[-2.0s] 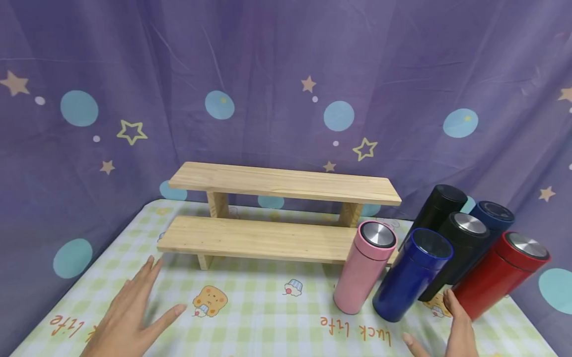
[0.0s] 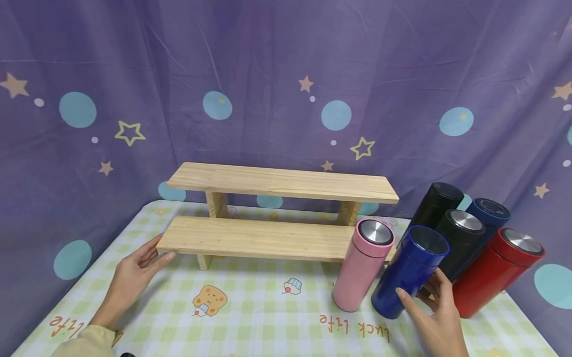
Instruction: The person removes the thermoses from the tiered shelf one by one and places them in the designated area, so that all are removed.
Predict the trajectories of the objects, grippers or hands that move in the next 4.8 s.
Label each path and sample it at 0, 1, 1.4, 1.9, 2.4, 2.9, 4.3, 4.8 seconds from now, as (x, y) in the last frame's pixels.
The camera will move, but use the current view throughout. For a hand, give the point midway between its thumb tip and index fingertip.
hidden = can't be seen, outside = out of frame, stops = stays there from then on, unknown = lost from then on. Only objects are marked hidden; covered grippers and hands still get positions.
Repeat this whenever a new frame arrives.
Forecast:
glossy royal blue thermos: (409, 273) (409, 273) (409, 273) (410, 272) (410, 272) (411, 274) (419, 289) (412, 297)
right hand: (407, 274) (403, 274) (402, 273) (401, 272) (402, 272) (403, 274) (411, 286) (402, 291)

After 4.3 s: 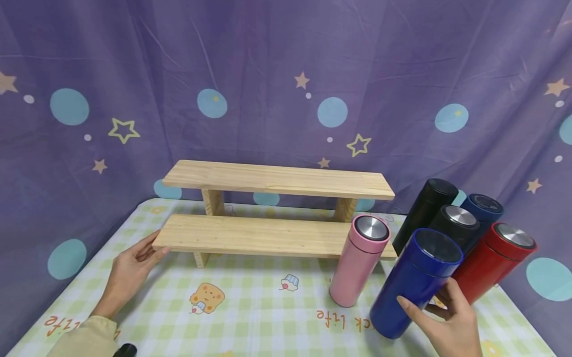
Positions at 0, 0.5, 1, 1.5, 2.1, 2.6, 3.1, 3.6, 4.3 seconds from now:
glossy royal blue thermos: (415, 284) (408, 292) (384, 290) (363, 266) (338, 234) (318, 215) (300, 204) (285, 183) (281, 163)
right hand: (406, 281) (398, 286) (375, 284) (353, 261) (327, 235) (308, 218) (289, 204) (276, 183) (273, 160)

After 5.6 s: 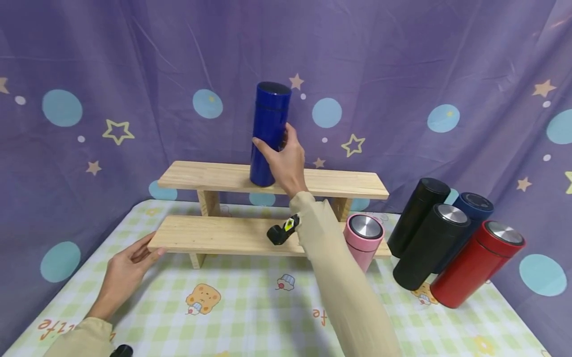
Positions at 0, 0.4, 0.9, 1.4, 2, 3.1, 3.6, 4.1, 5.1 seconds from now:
right hand: (261, 130) (257, 128) (257, 130) (264, 138) (256, 164) (328, 265) (362, 276) (364, 268) (347, 258)

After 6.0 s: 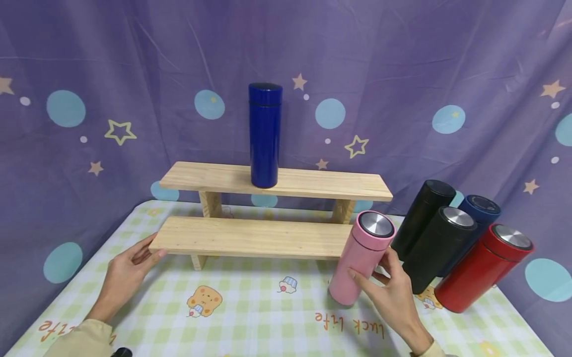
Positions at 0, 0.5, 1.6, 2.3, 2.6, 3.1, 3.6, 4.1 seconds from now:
pink thermos: (361, 258) (361, 247) (346, 187) (333, 164) (329, 157) (325, 150) (321, 143) (317, 140)
right hand: (354, 257) (353, 248) (336, 188) (325, 162) (322, 154) (318, 147) (314, 140) (309, 135)

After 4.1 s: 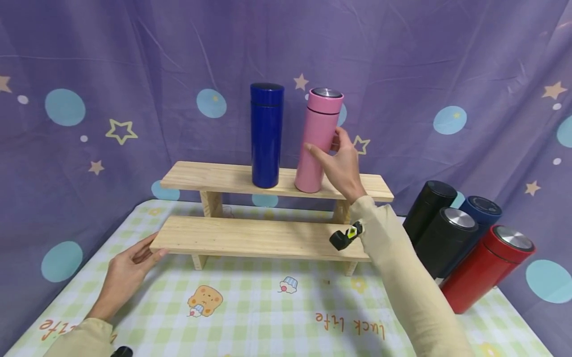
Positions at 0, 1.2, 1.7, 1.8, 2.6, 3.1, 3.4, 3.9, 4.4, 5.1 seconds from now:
right hand: (311, 135) (318, 145) (344, 173) (351, 180) (407, 228) (432, 250) (438, 256) (436, 258) (432, 254) (430, 253)

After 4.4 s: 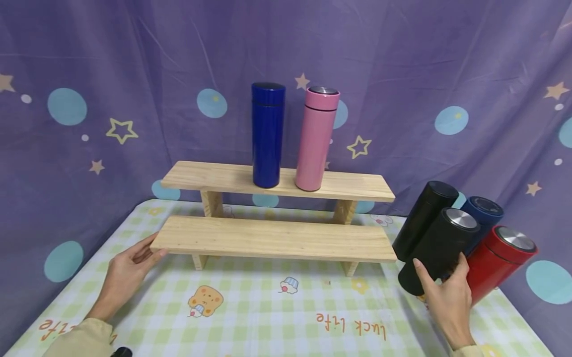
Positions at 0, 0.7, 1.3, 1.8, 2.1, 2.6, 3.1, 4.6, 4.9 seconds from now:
black thermos with silver top: (439, 251) (437, 251) (444, 242) (448, 231) (447, 224) (434, 209) (419, 192) (391, 152) (385, 148)
right hand: (433, 255) (431, 254) (435, 246) (438, 236) (435, 228) (422, 214) (406, 198) (380, 156) (374, 152)

